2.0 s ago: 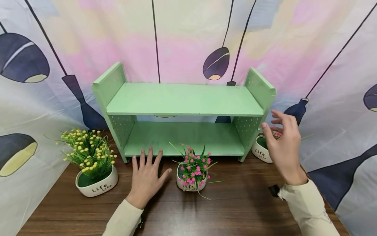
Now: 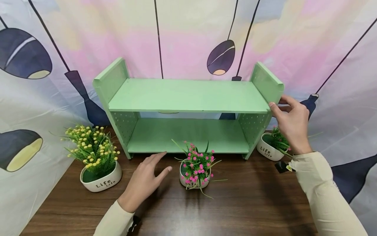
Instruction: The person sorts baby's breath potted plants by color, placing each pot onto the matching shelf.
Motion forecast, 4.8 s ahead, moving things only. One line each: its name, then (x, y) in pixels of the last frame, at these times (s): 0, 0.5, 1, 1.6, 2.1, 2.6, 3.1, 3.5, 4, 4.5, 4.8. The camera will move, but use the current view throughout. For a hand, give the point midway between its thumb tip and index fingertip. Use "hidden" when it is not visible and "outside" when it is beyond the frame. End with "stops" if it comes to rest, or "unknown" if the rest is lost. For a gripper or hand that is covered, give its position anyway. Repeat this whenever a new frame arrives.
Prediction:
pink flowers in white pot: (196, 170) (196, 170) (196, 171) (196, 171) (190, 170) (185, 168) (180, 161) (174, 151) (172, 144) (169, 138) (168, 134)
left hand: (164, 160) (178, 174) (181, 182) (181, 183) (176, 183) (170, 181) (163, 175) (160, 165) (158, 158) (155, 149) (155, 144)

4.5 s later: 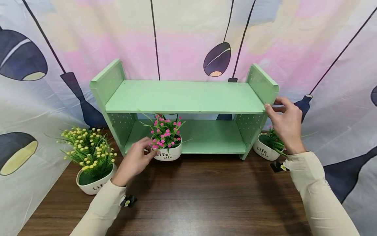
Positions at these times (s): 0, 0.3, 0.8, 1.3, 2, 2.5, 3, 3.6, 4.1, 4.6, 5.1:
pink flowers in white pot: (167, 139) (165, 135) (163, 133) stops
left hand: (153, 150) (152, 145) (151, 140) (151, 138) (151, 139) (151, 138) (143, 137) (110, 156) (87, 175) (86, 184) (85, 185)

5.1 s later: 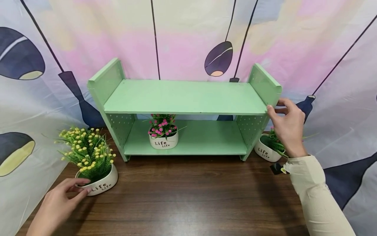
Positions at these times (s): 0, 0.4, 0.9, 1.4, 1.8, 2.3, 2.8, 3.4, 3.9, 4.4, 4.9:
yellow flowers in white pot: (95, 169) (95, 169) (96, 169) (103, 163) (112, 151) (117, 135) (127, 113) (147, 89) (156, 78) (161, 74) (161, 73)
left hand: (83, 186) (83, 187) (84, 185) (89, 181) (95, 172) (101, 158) (109, 139) (132, 110) (141, 94) (146, 89) (147, 87)

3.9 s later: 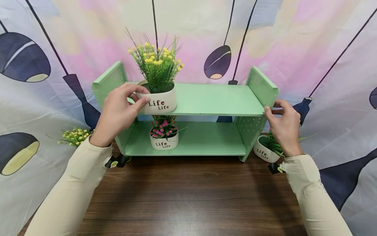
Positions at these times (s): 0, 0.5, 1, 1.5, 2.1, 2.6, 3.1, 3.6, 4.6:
yellow flowers in white pot: (78, 139) (78, 139) (78, 139) (78, 139) (78, 139) (78, 139) (78, 139) (78, 139) (92, 149)
left hand: (143, 96) (148, 90) (149, 89) (148, 88) (123, 105) (94, 125) (82, 146) (83, 154) (86, 158)

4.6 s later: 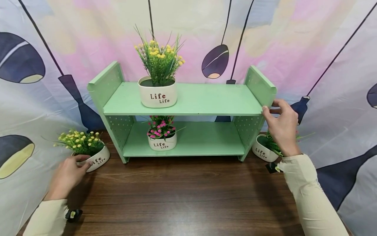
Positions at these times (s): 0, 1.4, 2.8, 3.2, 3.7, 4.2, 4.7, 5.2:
yellow flowers in white pot: (88, 151) (95, 161) (116, 157) (127, 150) (143, 136) (167, 115) (191, 93) (203, 82)
left hand: (83, 160) (89, 170) (108, 174) (119, 167) (133, 156) (156, 138) (175, 114) (190, 101)

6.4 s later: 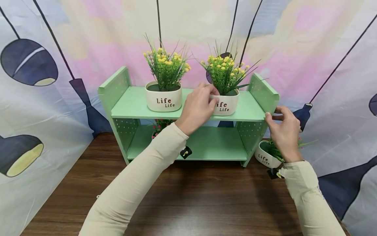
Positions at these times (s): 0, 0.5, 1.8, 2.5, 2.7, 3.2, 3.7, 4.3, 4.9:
left hand: (213, 97) (214, 95) (211, 96) (208, 95) (203, 100) (151, 105) (99, 94) (103, 98) (105, 103)

